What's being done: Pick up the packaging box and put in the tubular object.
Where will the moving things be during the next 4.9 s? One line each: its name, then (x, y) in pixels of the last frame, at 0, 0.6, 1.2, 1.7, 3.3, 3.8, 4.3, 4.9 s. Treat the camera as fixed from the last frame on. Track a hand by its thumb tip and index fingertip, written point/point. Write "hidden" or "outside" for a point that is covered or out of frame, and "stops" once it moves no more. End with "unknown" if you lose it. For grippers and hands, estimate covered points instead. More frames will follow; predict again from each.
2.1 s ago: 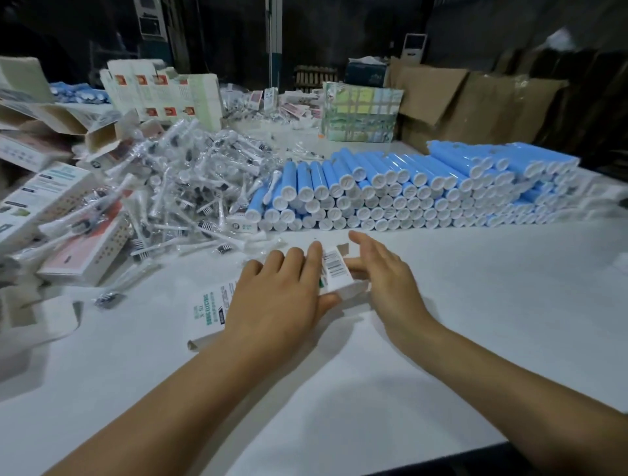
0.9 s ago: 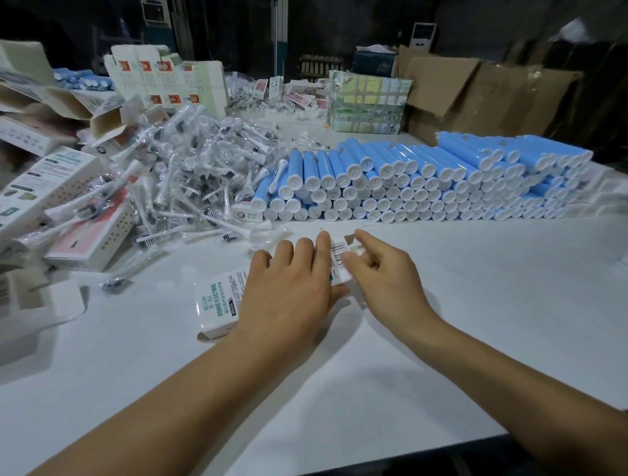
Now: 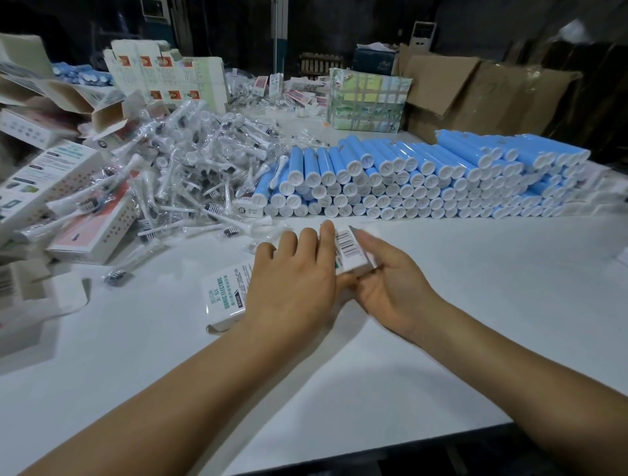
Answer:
white toothbrush packaging box: (286, 277) (291, 281) (294, 282) (287, 276) (331, 248) outside outside hidden
left hand: (349, 273)/(310, 228) (343, 285)/(316, 229) (354, 282)/(326, 231) (350, 272)/(318, 223) unknown
right hand: (354, 233)/(331, 232) (359, 239)/(330, 245) (368, 250)/(354, 231) (358, 252)/(357, 223) (308, 283)/(309, 243) outside outside (340, 275)/(331, 277)

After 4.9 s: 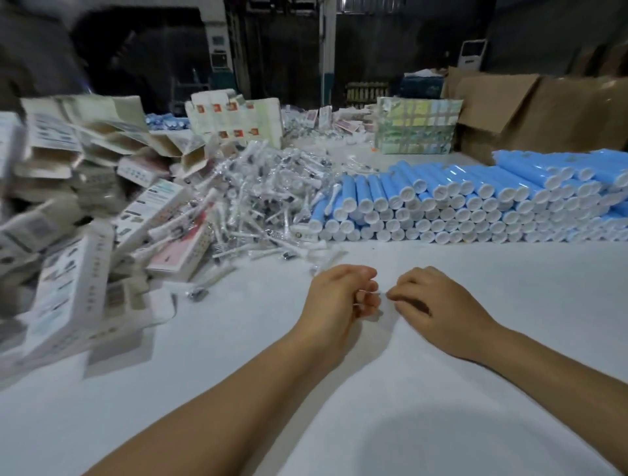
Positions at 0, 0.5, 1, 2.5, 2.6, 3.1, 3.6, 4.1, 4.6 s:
white toothbrush packaging box: (69, 290) (69, 290) (31, 296) (354, 299) (355, 294) (351, 284) (350, 288) (353, 307) (356, 305)
blue tubular toothbrush handle: hidden hidden hidden (391, 181) (391, 182) (467, 195) hidden hidden hidden
wrapped white toothbrush head: hidden hidden hidden (290, 242) (290, 242) (290, 242) (290, 242) (289, 243) (307, 233)
left hand: (370, 279)/(377, 277) (224, 192)/(231, 199) (102, 257)/(63, 231) (375, 328)/(354, 288) (382, 314)/(367, 265) (379, 298)/(354, 255) (384, 301)/(361, 252) (384, 314)/(367, 264) (384, 315)/(369, 265)

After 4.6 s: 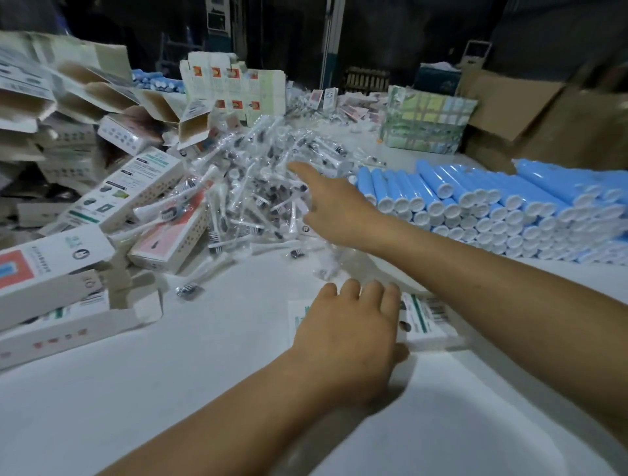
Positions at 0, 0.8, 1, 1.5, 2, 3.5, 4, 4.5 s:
white toothbrush packaging box: (375, 322) (372, 298) (366, 290) (355, 289) (357, 301) (379, 303) stops
left hand: (405, 334)/(390, 275) (412, 321)/(386, 252) (406, 305)/(377, 245) (399, 310)/(367, 247) (399, 323)/(375, 260) (418, 324)/(376, 270) (417, 319)/(377, 263) (420, 319)/(381, 262)
right hand: (313, 208)/(288, 167) (437, 260)/(436, 272) (488, 254)/(467, 249) (443, 279)/(437, 261) (429, 284)/(428, 280) (454, 268)/(422, 260) (466, 267)/(452, 253) (462, 272)/(448, 247)

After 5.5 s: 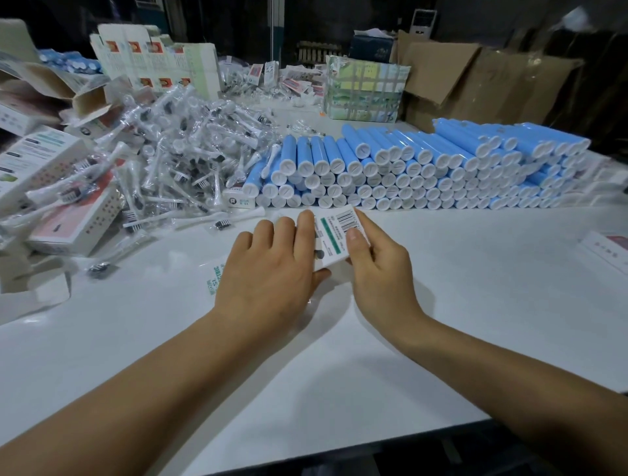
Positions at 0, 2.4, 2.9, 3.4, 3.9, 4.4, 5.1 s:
white toothbrush packaging box: (289, 251) outside hidden hidden hidden hidden hidden
white toothbrush packaging box: (29, 165) (29, 165) (29, 165) (29, 165) (30, 172) (34, 126) (352, 295)
left hand: (319, 269)/(288, 222) (306, 256)/(316, 248) (305, 271)/(322, 265) (245, 195)/(257, 189) (54, 173)/(5, 187) (74, 119)/(36, 95) (361, 306)/(377, 304)
right hand: (349, 231)/(342, 208) outside/(626, 240) (325, 267)/(317, 270) (329, 271)/(314, 269) (337, 286)/(318, 273) (322, 271)/(311, 268) (378, 188)/(337, 209)

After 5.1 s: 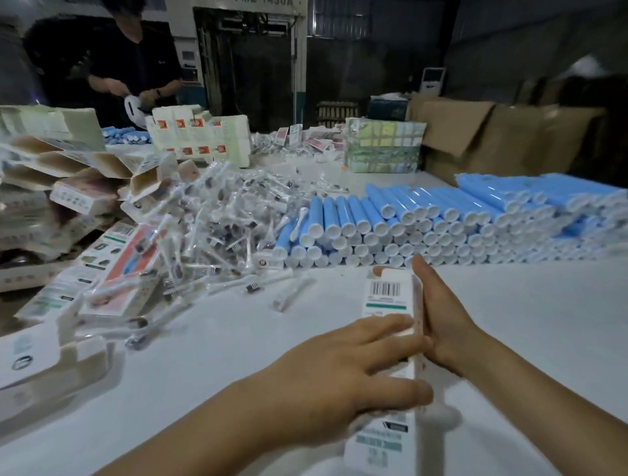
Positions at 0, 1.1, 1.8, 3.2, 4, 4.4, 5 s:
white toothbrush packaging box: (388, 368) (312, 329) (311, 332) (302, 339) (299, 325) (304, 320) (302, 327)
wrapped white toothbrush head: (269, 282) (269, 282) (269, 282) (260, 283) (392, 289) hidden hidden
left hand: (401, 389)/(417, 385) (339, 362)/(316, 310) (336, 362)/(318, 312) (338, 338)/(322, 303) (344, 326)/(317, 277) (345, 320)/(318, 278) (342, 343)/(312, 293)
right hand: (408, 254)/(367, 275) (383, 195)/(383, 201) (368, 194)/(374, 188) (253, 281)/(243, 282) (415, 273)/(426, 271) (415, 269)/(399, 271) (367, 300)/(379, 267)

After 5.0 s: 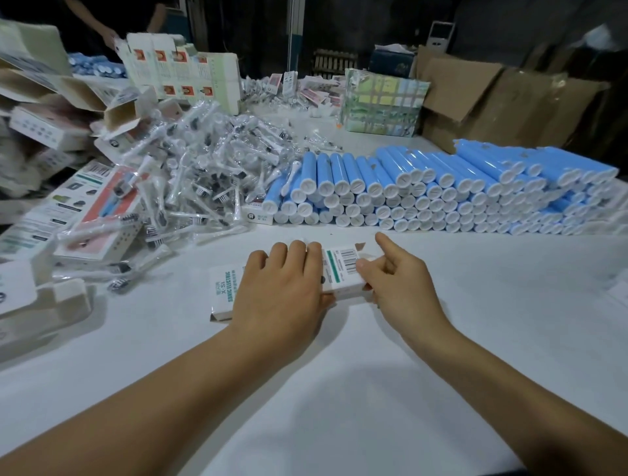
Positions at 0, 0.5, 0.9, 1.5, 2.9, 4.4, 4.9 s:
white toothbrush packaging box: (289, 281) (291, 284) (300, 276) (302, 282) (299, 269) outside outside
left hand: (328, 298)/(302, 249) (331, 299)/(304, 251) (341, 287)/(307, 245) (340, 295)/(311, 249) (347, 265)/(315, 213) unknown
right hand: (356, 258)/(371, 227) (356, 259)/(348, 263) (371, 236)/(345, 239) (376, 247)/(350, 253) (360, 248)/(347, 232) outside outside

